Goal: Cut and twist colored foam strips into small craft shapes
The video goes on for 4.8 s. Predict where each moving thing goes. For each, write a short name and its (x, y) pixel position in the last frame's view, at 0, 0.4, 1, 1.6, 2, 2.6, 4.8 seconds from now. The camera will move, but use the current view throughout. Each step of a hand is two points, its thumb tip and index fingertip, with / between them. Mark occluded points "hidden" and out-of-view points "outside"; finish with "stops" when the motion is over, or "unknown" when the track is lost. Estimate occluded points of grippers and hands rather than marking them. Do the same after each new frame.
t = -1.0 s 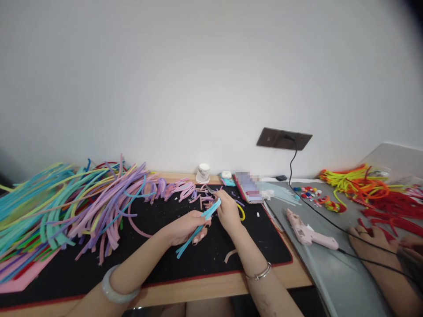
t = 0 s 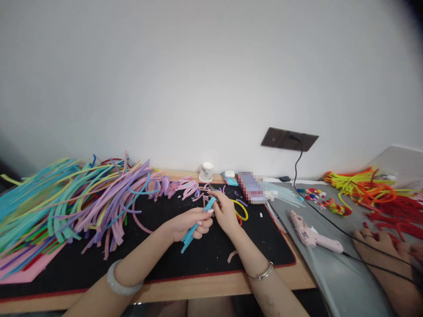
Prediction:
blue pipe cleaner bundle: (198, 224) (198, 225) (197, 225) (197, 225) (193, 230) (192, 232) hidden
left hand: (216, 212)/(207, 218) (217, 213)/(210, 218) (212, 202)/(207, 218) (214, 207)/(205, 217) (216, 212)/(207, 221) (216, 215)/(207, 224) unknown
right hand: (215, 202)/(207, 195) (214, 202)/(206, 200) (213, 202)/(204, 198) (212, 201)/(211, 200) (210, 199)/(216, 211) (209, 202)/(216, 212) (228, 212)/(228, 214)

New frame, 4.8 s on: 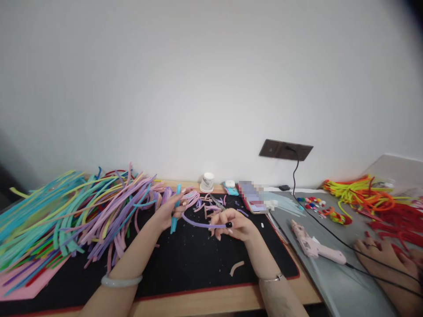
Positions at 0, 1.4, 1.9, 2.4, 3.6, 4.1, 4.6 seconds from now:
blue pipe cleaner bundle: hidden (191, 223) (189, 223) (190, 226) (197, 236) (182, 246) (177, 253)
purple pipe cleaner: (204, 225) (237, 249) (232, 259) (232, 259) (229, 262) (220, 263) (205, 242)
right hand: (230, 222)/(229, 224) (226, 201)/(219, 203) (212, 212)/(213, 221) (213, 211)/(213, 221) (213, 211)/(213, 218) (213, 210)/(216, 218) (223, 203)/(224, 208)

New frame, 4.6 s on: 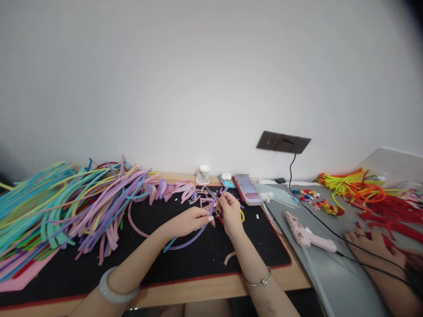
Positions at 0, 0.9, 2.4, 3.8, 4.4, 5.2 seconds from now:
blue pipe cleaner bundle: (170, 245) (182, 228) hidden (160, 213) (159, 214) (159, 216)
purple pipe cleaner: (200, 233) (208, 203) (208, 221) (212, 207) stops
left hand: (214, 216)/(213, 226) (204, 196)/(203, 206) (197, 234)/(185, 242) (206, 214)/(199, 213) (203, 213)/(194, 219) (202, 214)/(194, 224)
right hand: (218, 195)/(219, 201) (206, 206)/(204, 215) (217, 196)/(217, 201) (227, 192)/(228, 195) (230, 191)/(230, 194) (231, 192)/(231, 197)

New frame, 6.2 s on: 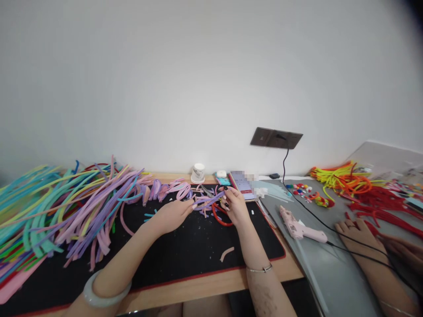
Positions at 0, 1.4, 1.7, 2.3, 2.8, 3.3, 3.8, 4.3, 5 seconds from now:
blue pipe cleaner bundle: (150, 216) (156, 212) (157, 212) (159, 211) (155, 211) (154, 211) (152, 215) (153, 211) (149, 211)
purple pipe cleaner: (208, 203) (209, 201) (210, 201) (212, 200) (208, 200) (204, 199) (200, 199) (198, 201) (197, 200)
left hand: (193, 206)/(193, 210) (196, 210)/(192, 211) (194, 208)/(190, 213) (195, 208)/(192, 215) (195, 206)/(192, 208) (193, 202)/(192, 206) (193, 198)/(191, 210) (192, 201)/(192, 206) (186, 199)/(186, 206)
right hand: (225, 188)/(223, 190) (225, 188)/(225, 194) (228, 188)/(227, 193) (232, 187)/(230, 192) (222, 189)/(221, 192) (212, 195)/(213, 206) (206, 204)/(201, 200) (203, 203)/(197, 202) (202, 203)/(201, 205)

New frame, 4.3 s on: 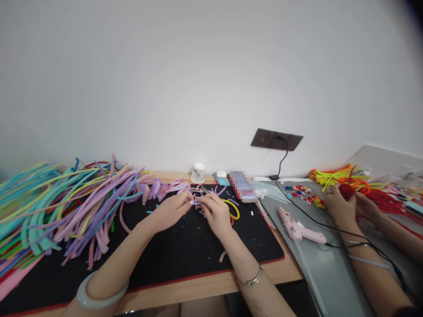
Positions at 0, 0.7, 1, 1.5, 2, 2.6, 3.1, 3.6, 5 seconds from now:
blue pipe cleaner bundle: (153, 210) (148, 211) (151, 209) (154, 207) (151, 207) (150, 208) (183, 204) stops
purple pipe cleaner: (198, 201) (196, 200) (198, 201) (201, 201) (199, 198) (202, 221) (207, 226) (209, 225) (202, 183)
left hand: (192, 201)/(191, 206) (186, 198)/(186, 206) (188, 203)/(189, 210) (195, 209)/(194, 212) (189, 198)/(190, 202) (188, 197)/(190, 199) (194, 202)/(194, 209) stops
right hand: (203, 203)/(196, 202) (202, 203)/(201, 205) (203, 202)/(202, 204) (206, 200)/(205, 201) (205, 204)/(202, 202) (201, 208)/(196, 215) (203, 206)/(198, 200) (201, 205)/(200, 206) (203, 204)/(198, 198)

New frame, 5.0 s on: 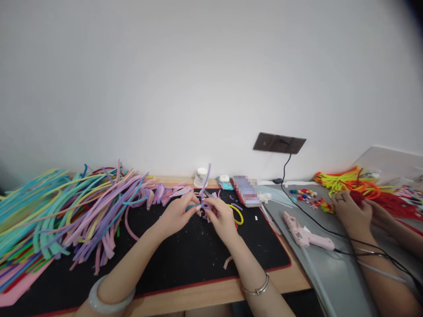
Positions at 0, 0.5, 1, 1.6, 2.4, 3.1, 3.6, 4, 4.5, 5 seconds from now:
blue pipe cleaner bundle: (188, 208) (190, 208) (191, 205) (195, 242) (195, 209) (203, 178) (223, 196) (220, 193) stops
purple pipe cleaner: (205, 188) (206, 200) (205, 192) (204, 200) (185, 196) (181, 215) (198, 227) (194, 209) (195, 207) (203, 227)
left hand: (198, 206)/(200, 208) (197, 207)/(199, 208) (199, 205)/(203, 206) (205, 208)/(200, 217) (188, 194)/(183, 203) (187, 188)/(187, 194) (206, 205)/(208, 209) (213, 210)/(210, 219) (214, 208)/(210, 218) (213, 207)/(209, 212)
right hand: (207, 209)/(202, 203) (206, 208)/(200, 206) (210, 206)/(208, 197) (218, 203)/(215, 195) (203, 216)/(201, 221) (214, 202)/(215, 196) (215, 200)/(212, 204) (209, 205)/(208, 202) (213, 202)/(211, 203) (214, 200)/(215, 206)

